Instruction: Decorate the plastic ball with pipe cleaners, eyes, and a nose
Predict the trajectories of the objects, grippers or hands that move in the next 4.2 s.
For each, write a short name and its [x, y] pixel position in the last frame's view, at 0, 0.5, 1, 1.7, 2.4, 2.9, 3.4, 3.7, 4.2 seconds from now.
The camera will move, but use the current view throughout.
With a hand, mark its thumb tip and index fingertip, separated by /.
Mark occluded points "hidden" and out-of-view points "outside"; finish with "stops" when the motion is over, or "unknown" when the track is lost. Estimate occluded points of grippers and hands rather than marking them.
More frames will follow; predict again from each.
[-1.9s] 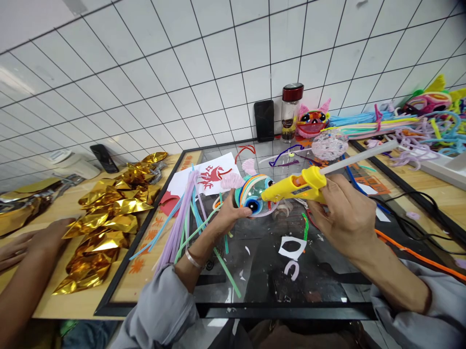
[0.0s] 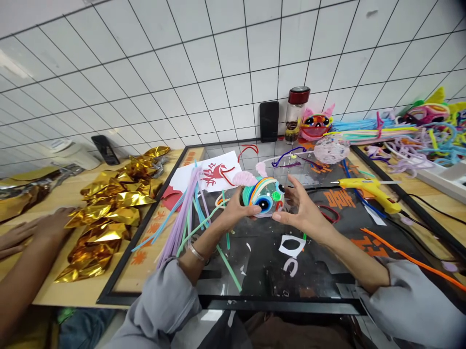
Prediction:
left hand: [263, 209]/[254, 188] [267, 210]/[255, 189] [268, 214]/[257, 192] [269, 214]/[270, 195] [267, 214]/[268, 203] [267, 213]/[267, 202] [262, 208]/[264, 199] stops

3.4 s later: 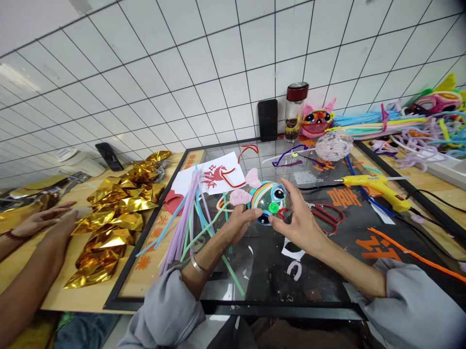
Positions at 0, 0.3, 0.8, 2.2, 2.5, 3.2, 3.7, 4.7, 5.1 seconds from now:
decorated plastic ball with eyes and pink ears: [268, 202] [267, 202] [271, 202] [271, 210] [271, 211] [272, 209] [272, 209] [274, 209] [279, 207]
left hand: [262, 210]/[265, 200] [266, 213]/[267, 196] [267, 209]/[267, 198] [269, 220]/[262, 212] [268, 220]/[259, 216] [257, 208]/[240, 184] [273, 219]/[264, 189] [275, 218]/[267, 188] [254, 217]/[250, 223]
right hand: [271, 216]/[279, 180] [271, 216]/[278, 180] [272, 214]/[281, 178] [272, 222]/[280, 174] [273, 222]/[280, 175] [273, 220]/[283, 175] [273, 220]/[281, 174] [273, 219]/[281, 175] [281, 213]/[292, 174]

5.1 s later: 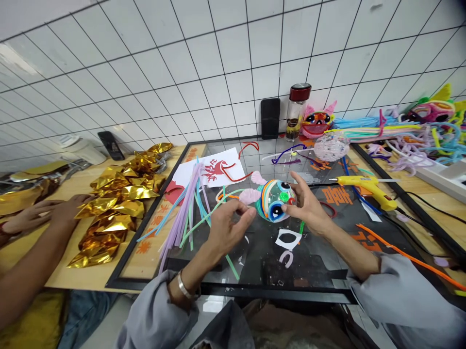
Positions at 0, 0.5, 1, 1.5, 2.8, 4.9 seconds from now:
left hand: [251, 208]/[247, 214] [276, 215]/[267, 195] [278, 210]/[261, 181] [276, 212]/[261, 184] [272, 214]/[259, 185] [276, 211]/[258, 176]

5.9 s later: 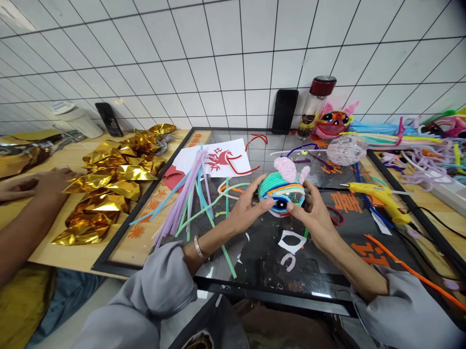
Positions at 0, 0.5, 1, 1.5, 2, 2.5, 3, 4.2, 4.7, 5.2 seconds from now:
decorated plastic ball with eyes and pink ears: [281, 194] [280, 193] [277, 196] [275, 196] [273, 196] [264, 192] [257, 193] [244, 178] [259, 179] [259, 189]
black smartphone: [284, 111] [284, 111] [284, 111] [284, 111] [284, 111] [284, 111] [284, 111] [277, 129] [282, 166] [296, 194]
left hand: [271, 199]/[267, 175] [271, 198]/[266, 174] [279, 206]/[265, 177] [280, 214]/[262, 175] [276, 208]/[261, 173] [267, 199]/[254, 172] [257, 199]/[245, 174] [230, 177]/[240, 169] [239, 171]/[254, 173] [237, 176]/[258, 179]
right hand: [285, 202]/[299, 181] [289, 200]/[297, 179] [279, 206]/[296, 181] [276, 205]/[292, 183] [284, 199]/[290, 185] [282, 191]/[286, 179] [272, 123]/[296, 114] [266, 138]/[278, 131] [270, 190]/[276, 173] [307, 168]/[270, 184]

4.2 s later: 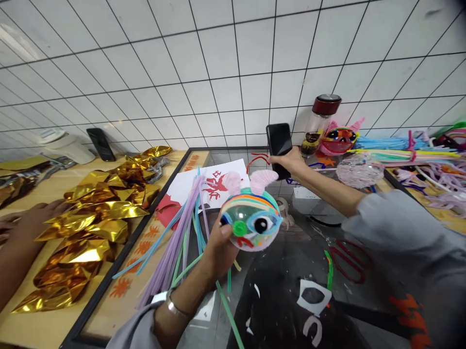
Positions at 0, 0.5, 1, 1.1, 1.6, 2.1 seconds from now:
decorated plastic ball with eyes and pink ears: [250, 219] [267, 222] [269, 234] [265, 233] [273, 251] [275, 244]
black smartphone: [280, 149] [293, 202] [314, 246] [317, 251] [346, 233] [372, 222]
left hand: [232, 224]/[244, 204] [243, 216]/[261, 212] [242, 224]/[265, 216] [241, 225]/[265, 218] [254, 251]/[259, 239] [268, 250]/[260, 212]
right hand: [268, 159]/[280, 150] [280, 228]/[285, 204] [323, 204]/[280, 225] [331, 208]/[283, 231] [352, 203]/[318, 213] [375, 208]/[341, 197]

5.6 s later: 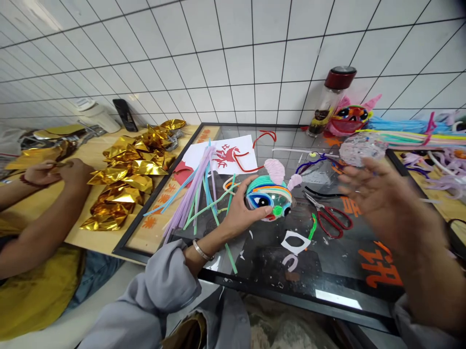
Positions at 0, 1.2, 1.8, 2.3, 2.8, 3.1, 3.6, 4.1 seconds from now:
decorated plastic ball with eyes and pink ears: [268, 199] [275, 201] stops
left hand: [273, 209]/[259, 178] [280, 219]/[263, 181] [279, 215]/[263, 180] [278, 215]/[264, 179] [272, 207]/[267, 181] stops

